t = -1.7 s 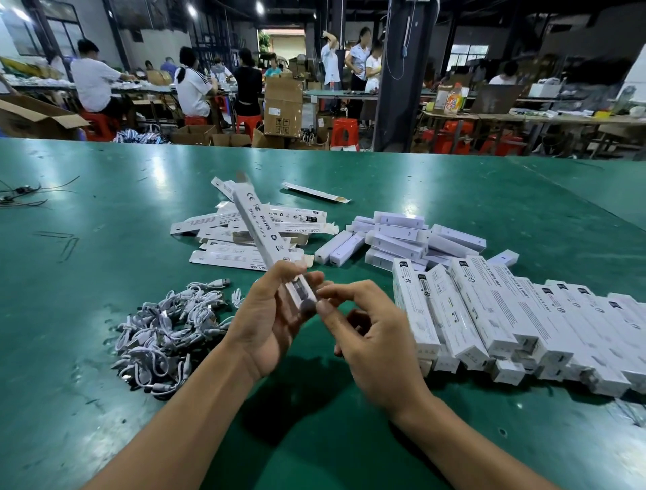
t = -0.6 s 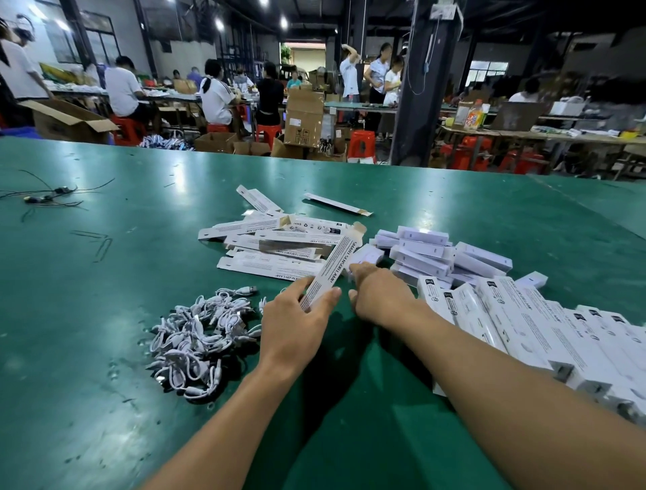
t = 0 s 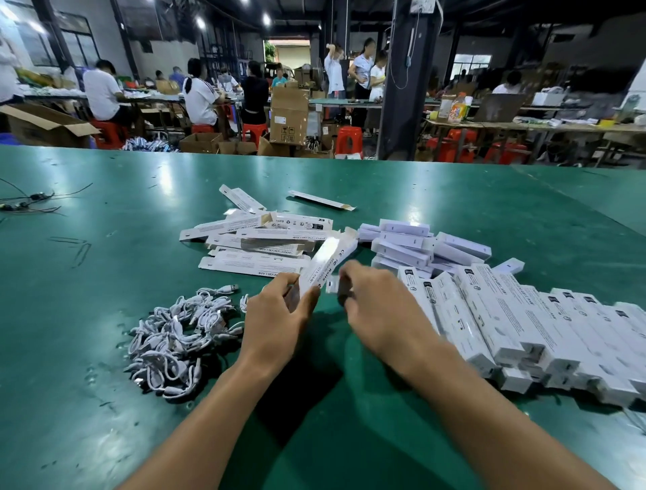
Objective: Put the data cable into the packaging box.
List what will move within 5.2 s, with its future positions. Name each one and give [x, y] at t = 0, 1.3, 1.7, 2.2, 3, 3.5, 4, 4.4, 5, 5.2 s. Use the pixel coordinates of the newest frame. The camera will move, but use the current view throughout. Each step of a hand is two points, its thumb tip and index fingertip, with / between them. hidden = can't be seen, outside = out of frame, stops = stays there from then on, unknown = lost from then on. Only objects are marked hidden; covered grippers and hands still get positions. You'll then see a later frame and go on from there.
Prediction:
white printed packaging box: [321, 267] [346, 281] [345, 276] [337, 275] [342, 277] [339, 283] [340, 293] [340, 284] [241, 241] [214, 234]
white bar-shaped lamp: [339, 285] [413, 230] [382, 241] hidden hidden hidden hidden hidden hidden hidden
looped white data cable: [244, 303] [244, 303] [244, 303] [244, 303] [244, 303] [244, 303] [244, 303] [244, 303] [279, 300] [268, 302]
left hand: [318, 285]/[306, 285] [342, 303]/[333, 280] [339, 295]/[328, 275] [334, 293]/[322, 274] [336, 293]/[328, 279] [331, 299]/[327, 285] [330, 306]/[326, 288] [338, 303]/[326, 283] [243, 250]/[253, 262] [218, 246]/[232, 258]
right hand: [349, 282]/[346, 274] [425, 209]/[437, 207] [387, 223]/[389, 230] [369, 239]/[370, 242] [366, 259]/[365, 243] [373, 271]/[374, 260] [377, 286]/[386, 279] [361, 281]/[367, 259] [317, 302]/[314, 291] [277, 328]/[274, 301]

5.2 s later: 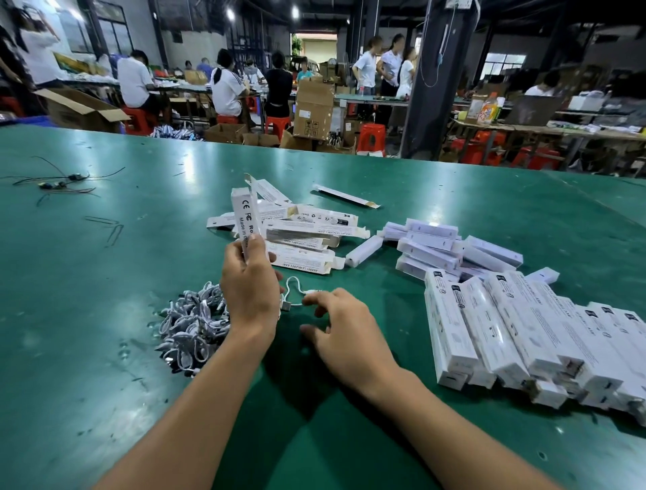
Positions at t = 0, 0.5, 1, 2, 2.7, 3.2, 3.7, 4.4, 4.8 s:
white printed packaging box: [246, 222] [248, 229] [317, 279] [360, 267] [368, 285] [367, 285] [366, 281] [363, 281] [368, 282]
coiled white data cable: hidden [298, 289] [342, 296] [422, 247] [408, 268] hidden hidden hidden hidden
looped white data cable: [294, 293] [304, 284] stops
left hand: [250, 235]/[263, 247] [279, 248]/[258, 242] [343, 276]/[336, 275] [362, 286]/[340, 296] [368, 302]/[357, 276] [372, 300]/[359, 275] [368, 297]/[356, 270] [370, 295]/[358, 270] [370, 298]/[361, 274]
right hand: [302, 319]/[300, 293] [294, 287]/[292, 282] [346, 307]/[347, 286] [431, 247]/[429, 249] [415, 262]/[409, 263] [403, 266]/[397, 271] [413, 268]/[405, 239] [402, 268]/[396, 258] [409, 262]/[408, 254]

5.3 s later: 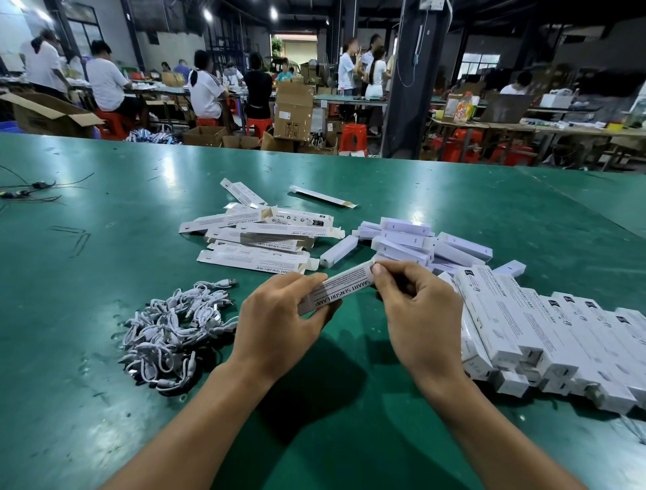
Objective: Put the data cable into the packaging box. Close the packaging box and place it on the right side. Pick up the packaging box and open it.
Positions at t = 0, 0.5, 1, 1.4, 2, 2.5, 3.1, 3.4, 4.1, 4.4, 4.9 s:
white printed packaging box: [336, 287] [335, 283] [339, 290] [341, 277] [387, 289] [441, 288] [445, 301] stops
white printed packaging box: [253, 260] [253, 260] [253, 260] [253, 260] [253, 260] [253, 260] [250, 261] [248, 259] [291, 267] [295, 262] [296, 269]
left hand: [336, 301]/[325, 275] [340, 298]/[329, 275] [352, 301]/[330, 306] [348, 301]/[335, 266] [355, 308]/[359, 289] [343, 320]/[352, 316] [296, 297]/[295, 275] [288, 299]/[290, 273] [311, 268]/[322, 284] [314, 269]/[315, 280] [317, 270]/[317, 285]
right hand: [375, 265]/[371, 266] [366, 270]/[367, 258] [369, 269]/[371, 270] [347, 283]/[377, 247] [370, 258]/[378, 252] [418, 268]/[437, 258] [296, 261]/[301, 259] [287, 275]/[299, 267] [322, 287]/[333, 288] [321, 297]/[338, 294] [331, 301]/[335, 299]

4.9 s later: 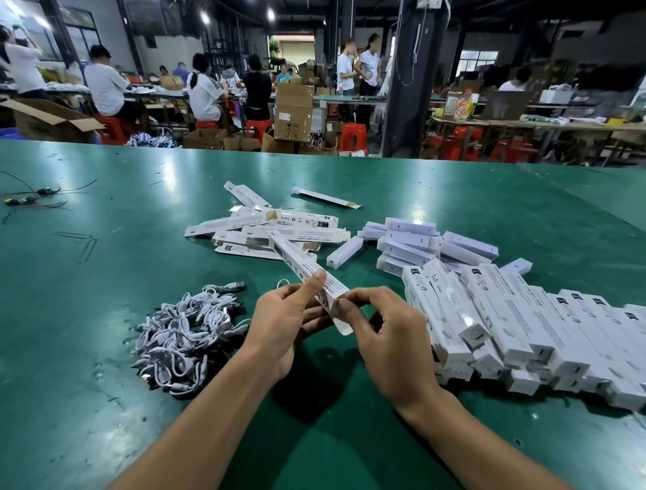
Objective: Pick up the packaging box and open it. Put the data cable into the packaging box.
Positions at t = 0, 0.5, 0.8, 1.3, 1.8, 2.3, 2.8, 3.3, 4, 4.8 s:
white printed packaging box: [308, 272] [312, 284] [309, 280] [311, 279] [322, 281] [320, 279] [320, 274] [301, 266] [335, 268] [341, 287]
white bar-shaped lamp: [412, 239] [412, 239] [412, 239] [412, 239] [412, 239] [412, 239] [412, 239] [412, 239] [405, 232] [396, 222]
left hand: [326, 272]/[326, 287] [323, 270]/[329, 292] [319, 266]/[323, 290] [319, 266]/[323, 291] [332, 272]/[336, 292] [330, 267]/[336, 290] [332, 269]/[333, 289] [315, 256]/[334, 278] [335, 295]/[321, 279] [337, 303]/[323, 291]
right hand: [341, 303]/[344, 301] [343, 308]/[337, 306] [329, 314]/[327, 309] [325, 316]/[326, 301] [342, 302]/[340, 284] [348, 298]/[341, 289] [345, 301]/[342, 286] [342, 299]/[336, 289] [383, 245]/[377, 236] [405, 224]/[408, 216]

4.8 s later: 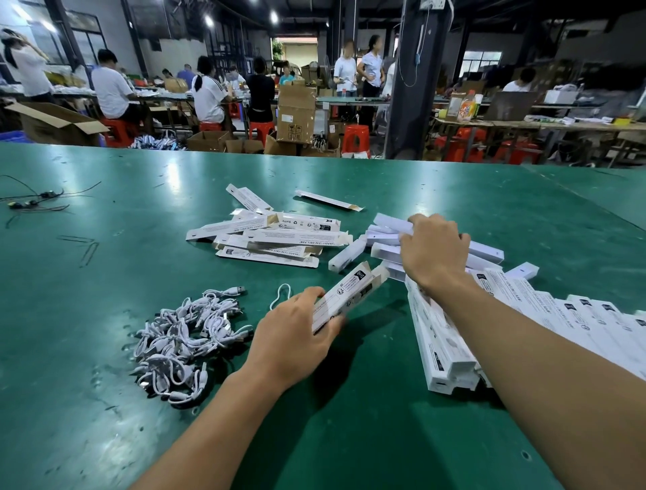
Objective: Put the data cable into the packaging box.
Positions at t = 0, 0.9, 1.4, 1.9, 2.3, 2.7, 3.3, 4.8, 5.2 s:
white printed packaging box: [343, 294] [349, 285] [354, 280] [343, 273] [348, 274] [356, 281] [314, 276] [375, 275] [299, 235]
white bar-shaped lamp: [400, 226] [418, 243] [420, 239] [376, 238] hidden hidden hidden hidden hidden
left hand: [339, 309]/[325, 297] [340, 302]/[329, 298] [347, 303]/[337, 281] [339, 294]/[324, 275] [344, 295]/[330, 277] [349, 302]/[335, 286] [300, 293]/[283, 290] [348, 306]/[328, 289] [309, 274]/[292, 273]
right hand: [409, 228]/[412, 220] [438, 215]/[432, 243] [441, 206]/[457, 222] [375, 229]/[372, 252] [393, 226]/[371, 250] [365, 237]/[354, 272] [353, 260]/[352, 260] unknown

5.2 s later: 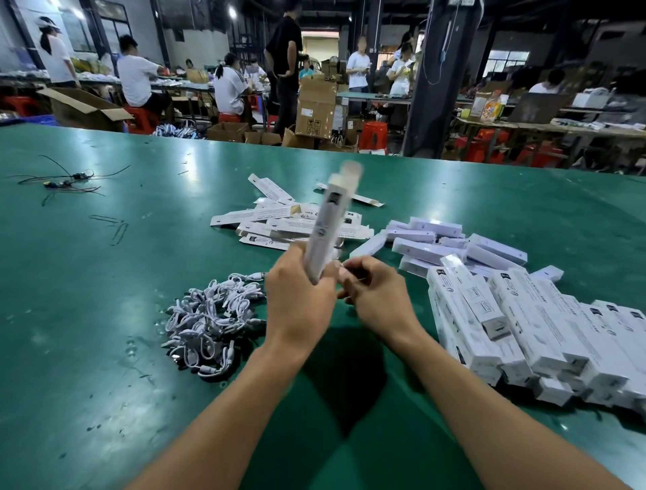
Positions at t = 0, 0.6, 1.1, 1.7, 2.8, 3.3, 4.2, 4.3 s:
white printed packaging box: [328, 224] [333, 267] [340, 272] [378, 282] [370, 282] [367, 280] [368, 281] [371, 284]
coiled white data cable: [341, 269] [366, 288] [370, 292] [426, 258] hidden hidden hidden hidden
left hand: [336, 263]/[320, 261] [359, 291]/[349, 282] [367, 287]/[357, 283] [370, 302]/[345, 304] [368, 299]/[358, 280] [367, 295]/[352, 295] [376, 294]/[343, 304] [380, 295]/[352, 298]
right hand: [345, 269]/[345, 273] [366, 295]/[371, 276] [374, 293]/[375, 283] [442, 254]/[439, 241] [407, 268]/[397, 255] [409, 268]/[405, 263] [401, 271]/[398, 261] [402, 274]/[400, 262]

